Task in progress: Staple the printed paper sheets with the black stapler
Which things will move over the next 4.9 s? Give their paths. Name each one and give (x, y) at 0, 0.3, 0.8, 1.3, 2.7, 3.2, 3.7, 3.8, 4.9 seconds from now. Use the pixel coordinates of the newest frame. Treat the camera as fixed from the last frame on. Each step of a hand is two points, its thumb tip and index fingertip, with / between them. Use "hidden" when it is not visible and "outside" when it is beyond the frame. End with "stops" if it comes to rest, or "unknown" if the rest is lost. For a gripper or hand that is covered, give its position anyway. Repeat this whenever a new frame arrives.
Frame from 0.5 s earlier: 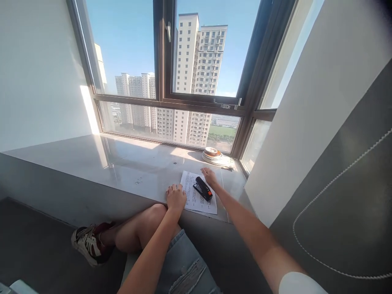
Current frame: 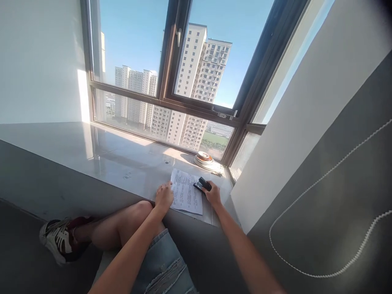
black stapler: (203, 185) (212, 186) (188, 187) (189, 188) (182, 190) (193, 185) (188, 185) stops
long staple strip: hidden hidden hidden hidden (177, 183) (167, 179) (188, 190) stops
left hand: (170, 191)/(171, 184) (171, 191)/(174, 187) (173, 191)/(175, 190) (173, 191)/(175, 189) (172, 180)/(175, 179) (172, 177)/(172, 177) (188, 193)/(188, 195) (188, 192)/(187, 195) (185, 189)/(180, 197)
right hand: (202, 187)/(203, 182) (211, 186)/(213, 183) (186, 189)/(188, 183) (198, 185)/(194, 187) (187, 195)/(180, 192) (193, 189)/(194, 184) (189, 195)/(187, 188) (186, 199)/(185, 191) (221, 180)/(221, 181)

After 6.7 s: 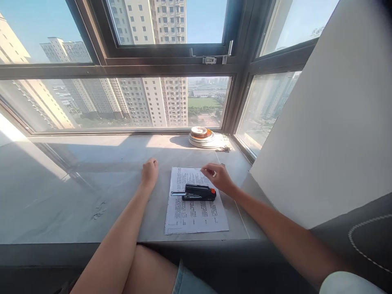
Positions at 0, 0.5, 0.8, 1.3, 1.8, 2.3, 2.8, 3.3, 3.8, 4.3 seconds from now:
black stapler: (200, 193) (198, 191) (196, 192) (196, 191) (196, 191) (195, 191) (194, 192) (193, 192) (221, 195) (189, 189)
printed paper sheets: (195, 201) (195, 201) (195, 201) (195, 201) (195, 201) (195, 201) (195, 201) (195, 201) (218, 206) (226, 202)
long staple strip: (161, 165) (170, 172) (178, 189) hidden hidden hidden hidden hidden hidden hidden
left hand: (156, 162)/(160, 163) (175, 175)/(175, 172) (179, 188)/(182, 187) (181, 193)/(186, 193) (180, 194)/(183, 192) (169, 191)/(172, 187) (181, 191)/(183, 190) (181, 186)/(176, 189) (178, 181)/(172, 189) (174, 179)/(171, 191)
right hand: (202, 169)/(202, 174) (197, 191)/(192, 183) (196, 196)/(189, 186) (196, 196)/(189, 187) (195, 196)/(190, 188) (195, 196)/(190, 188) (194, 197)/(189, 190) (192, 198)/(187, 190) (217, 203)/(212, 193) (223, 172)/(223, 165)

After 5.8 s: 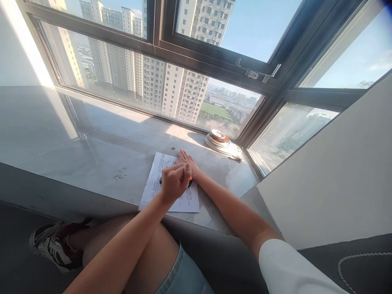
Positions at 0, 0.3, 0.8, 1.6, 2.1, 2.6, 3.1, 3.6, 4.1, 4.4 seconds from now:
printed paper sheets: (170, 185) (193, 189) (199, 187) (213, 185) stops
left hand: (189, 166)/(183, 182) (188, 162)/(181, 179) (185, 164)/(184, 172) (179, 169)/(181, 170) (178, 169)/(183, 169) (202, 171)/(208, 171) (216, 187)/(219, 183) (213, 186)/(221, 185) (216, 189)/(219, 186) (216, 189)/(219, 187)
right hand: (175, 161)/(178, 153) (190, 165)/(189, 157) (200, 162)/(198, 157) (212, 170)/(216, 179) (222, 167)/(215, 168) (208, 193)/(206, 196) (200, 198)/(203, 201) (200, 197)/(201, 200) (199, 199)/(203, 202) (200, 200)/(203, 203)

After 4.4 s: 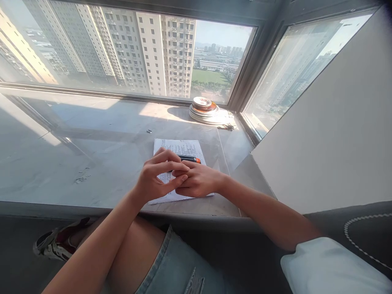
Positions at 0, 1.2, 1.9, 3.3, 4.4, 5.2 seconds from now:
black stapler: (186, 160) (186, 160) (186, 160) (186, 160) (186, 160) (176, 165)
left hand: (187, 174)/(190, 171) (182, 165)/(180, 171) (152, 147)/(156, 155) (107, 142)/(131, 151) (160, 149)/(164, 151) (151, 152)/(155, 150)
right hand: (179, 187)/(185, 189) (177, 184)/(181, 186) (172, 191)/(155, 196) (190, 156)/(182, 156) (199, 143)/(195, 149) (178, 170)/(173, 162)

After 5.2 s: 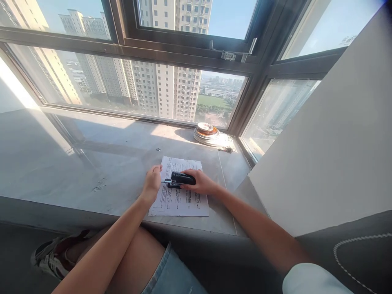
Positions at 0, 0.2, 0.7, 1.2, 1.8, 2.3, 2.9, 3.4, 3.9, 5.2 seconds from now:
black stapler: (182, 180) (184, 175) (177, 174) (185, 172) stops
long staple strip: hidden hidden (170, 168) (150, 160) hidden hidden hidden hidden hidden hidden
right hand: (182, 185)/(178, 178) (185, 180)/(179, 172) (185, 179)/(174, 179) (183, 177)/(182, 170) (180, 185)/(175, 177) (206, 156)/(202, 150) (210, 160)/(208, 157) (200, 158)/(198, 156) (182, 175)/(182, 163) (178, 175)/(180, 173)

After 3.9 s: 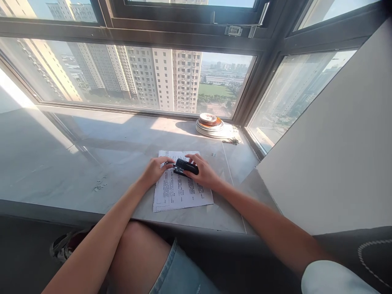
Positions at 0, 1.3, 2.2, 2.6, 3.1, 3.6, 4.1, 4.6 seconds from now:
black stapler: (186, 168) (185, 169) (201, 182) (201, 182) (201, 182) (201, 182) (201, 182) (213, 150)
printed paper sheets: (182, 181) (182, 181) (219, 193) (185, 184) (160, 179) (202, 187) (194, 186) (194, 186)
left hand: (174, 164)/(175, 163) (173, 168)/(171, 154) (157, 169)/(159, 172) (133, 161)/(138, 164) (117, 161)/(125, 164) (138, 163)/(144, 167) (179, 151)/(180, 149) (178, 156)/(181, 155)
right hand: (185, 172)/(184, 158) (180, 172)/(182, 170) (210, 163)/(212, 155) (176, 161)/(179, 152) (152, 159)/(154, 149) (191, 164)/(193, 153) (198, 151)/(198, 156) (210, 145)/(213, 149)

